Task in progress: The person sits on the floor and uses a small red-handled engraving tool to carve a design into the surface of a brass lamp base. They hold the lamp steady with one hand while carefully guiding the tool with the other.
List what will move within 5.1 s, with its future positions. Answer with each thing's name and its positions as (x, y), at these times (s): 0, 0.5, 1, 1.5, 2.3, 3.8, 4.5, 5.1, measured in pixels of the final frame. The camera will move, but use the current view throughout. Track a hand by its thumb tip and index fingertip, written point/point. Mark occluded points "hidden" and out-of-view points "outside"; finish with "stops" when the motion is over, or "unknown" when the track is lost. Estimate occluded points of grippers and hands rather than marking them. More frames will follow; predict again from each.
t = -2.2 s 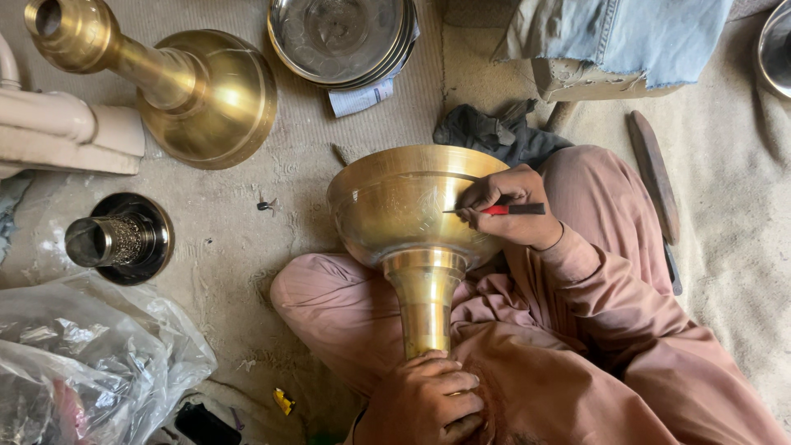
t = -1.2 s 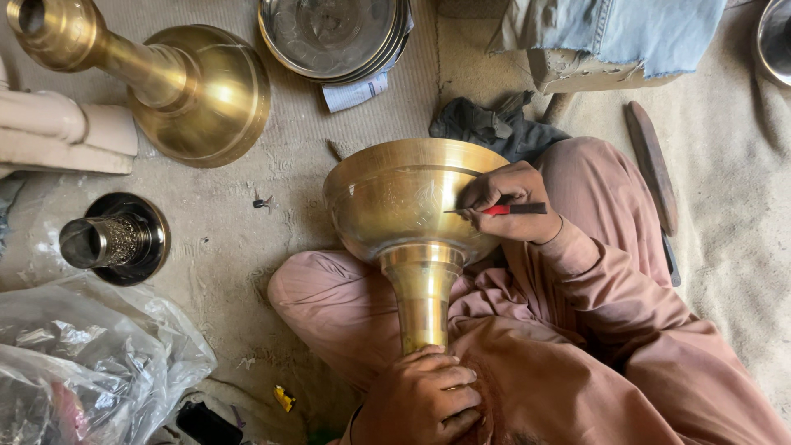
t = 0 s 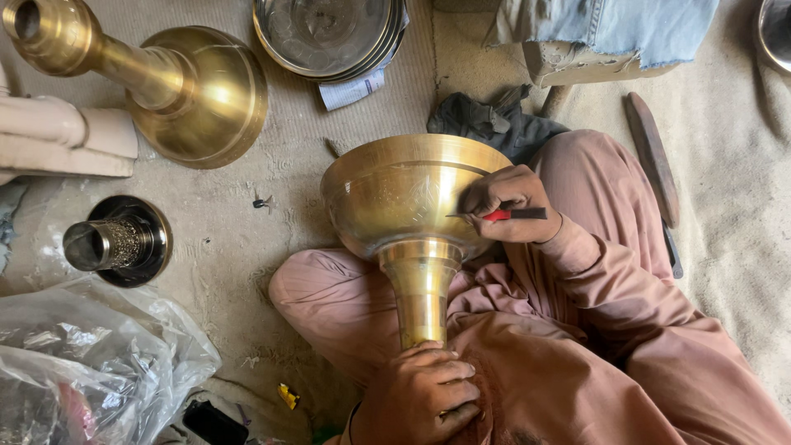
red-handled engraving tool: (498, 215) (502, 214) (499, 202) (490, 192) (495, 197) (504, 201) (506, 205) (519, 165)
left hand: (476, 414)/(470, 397) (477, 413)/(471, 397) (474, 414)/(468, 397) (472, 416)/(469, 398) (474, 417)/(470, 399) (475, 415)/(470, 396) (475, 416)/(471, 398) (491, 403)/(485, 388)
right hand: (474, 220)/(491, 221) (478, 215)/(500, 214) (473, 208)/(485, 208) (460, 198)/(478, 199) (470, 207)/(488, 205) (482, 212)/(501, 209) (483, 216)/(505, 212) (489, 164)/(504, 164)

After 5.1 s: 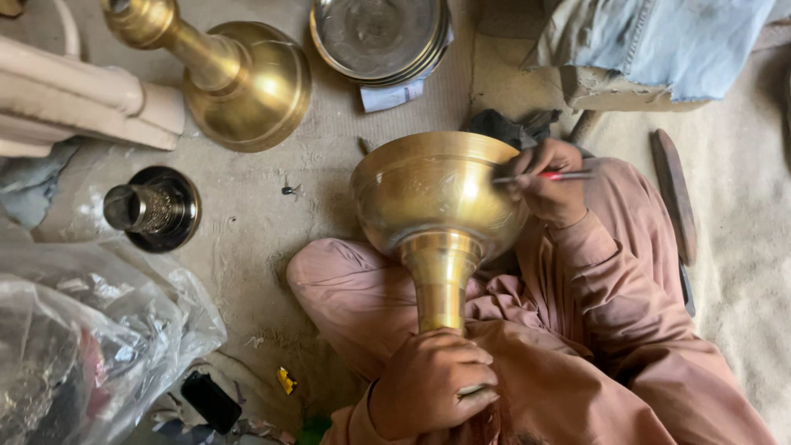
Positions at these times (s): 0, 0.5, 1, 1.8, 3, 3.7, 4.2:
brass lamp base: (439, 220) (442, 224) (437, 216) (406, 199) (411, 191) stops
red-handled engraving tool: (546, 177) (548, 160) (555, 172) (515, 126) (486, 306) (568, 327) (482, 196)
left hand: (492, 399)/(488, 385) (546, 375)/(534, 368) (548, 337)/(518, 316) (493, 333)/(476, 319) (486, 329)/(474, 318) (486, 337)/(470, 322) (485, 330)/(479, 307)
right hand: (517, 172)/(532, 174) (541, 130)/(553, 138) (526, 137)/(539, 136) (496, 96)/(504, 101) (478, 305)/(464, 288) (556, 313)/(551, 304) (464, 192)/(475, 187)

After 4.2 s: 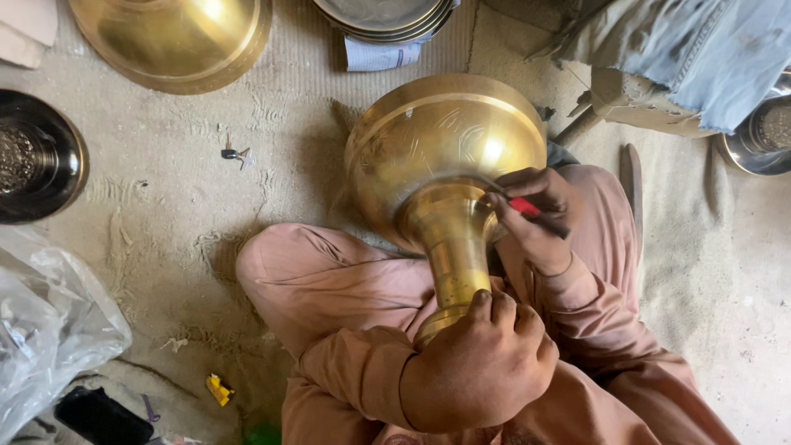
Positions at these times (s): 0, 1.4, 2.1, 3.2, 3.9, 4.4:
red-handled engraving tool: (523, 206) (519, 186) (506, 189) (500, 195) (496, 199) (492, 200)
right hand: (501, 199)/(515, 195) (495, 172)/(506, 170) (481, 175)/(494, 181) (474, 181)/(488, 186) (469, 187)/(484, 193) (465, 195)/(479, 196)

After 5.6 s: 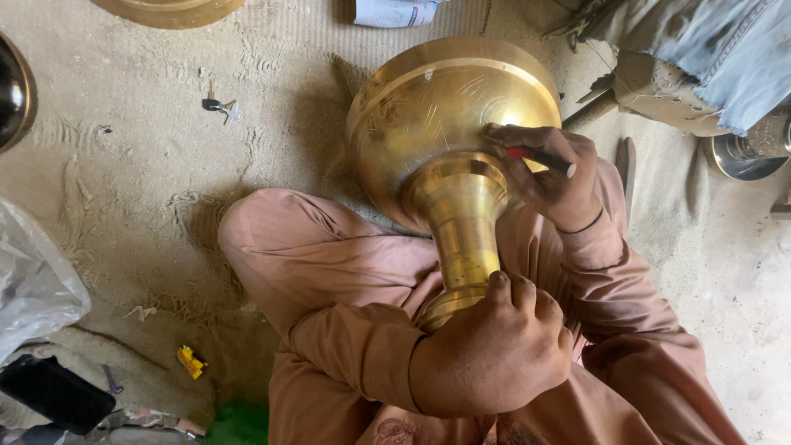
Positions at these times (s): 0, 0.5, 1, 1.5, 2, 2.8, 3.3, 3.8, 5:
red-handled engraving tool: (520, 152) (523, 152) (527, 160) (528, 154) (530, 159) (523, 154) (525, 156) (528, 165) (523, 173)
left hand: (572, 353)/(534, 326) (540, 352)/(524, 332) (542, 353)/(523, 334) (558, 350)/(531, 331) (560, 347)/(529, 330) (565, 357)/(530, 334) (567, 351)/(535, 325) (557, 352)/(530, 330) (543, 353)/(531, 329)
right hand: (499, 152)/(513, 138) (502, 150)/(517, 142) (508, 154)/(521, 148) (506, 151)/(519, 143) (509, 155)/(522, 147) (498, 152)/(513, 141) (499, 147)/(517, 144) (503, 158)/(516, 152) (494, 158)/(504, 161)

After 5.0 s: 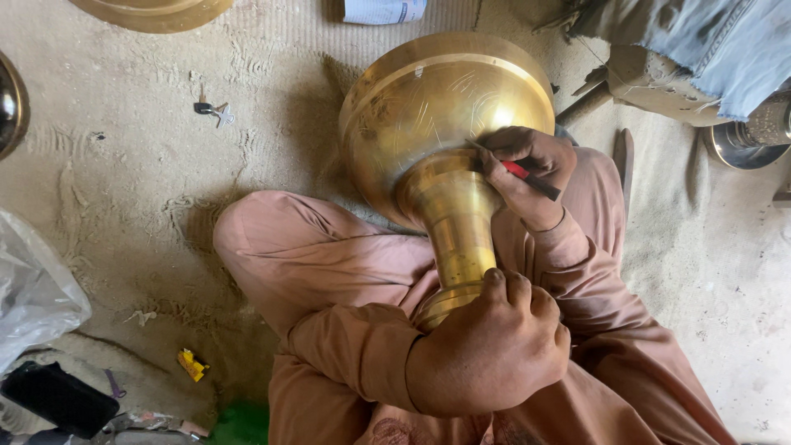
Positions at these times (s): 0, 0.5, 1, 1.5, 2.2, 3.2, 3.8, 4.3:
red-handled engraving tool: (515, 169) (511, 172) (522, 162) (518, 162) (526, 122) (519, 124) (523, 123) (510, 128)
right hand: (487, 155)/(497, 157) (478, 162)/(496, 166) (495, 137)/(509, 147) (488, 146)/(498, 153) (490, 131)/(507, 129) (492, 138)/(502, 131) (491, 140)/(504, 135) (482, 146)/(488, 136)

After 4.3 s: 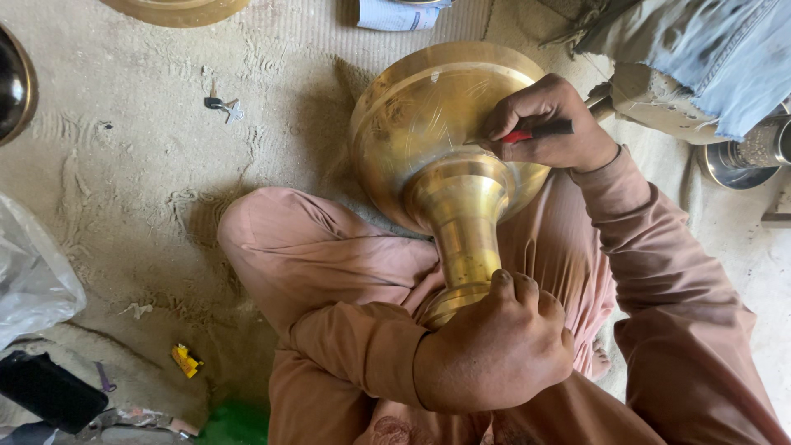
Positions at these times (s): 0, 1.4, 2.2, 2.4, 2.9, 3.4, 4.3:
red-handled engraving tool: (519, 136) (524, 173) (525, 181) (527, 178) (519, 166) (514, 172) (507, 180)
left hand: (543, 360)/(529, 335) (535, 341)/(526, 322) (537, 342)/(528, 319) (540, 342)/(534, 316) (543, 346)/(534, 319) stops
right hand: (491, 152)/(497, 143) (496, 159)/(507, 165) (500, 164)/(518, 175) (502, 158)/(512, 166) (501, 143)/(509, 154) (487, 147)/(500, 159) (477, 167)/(491, 174)

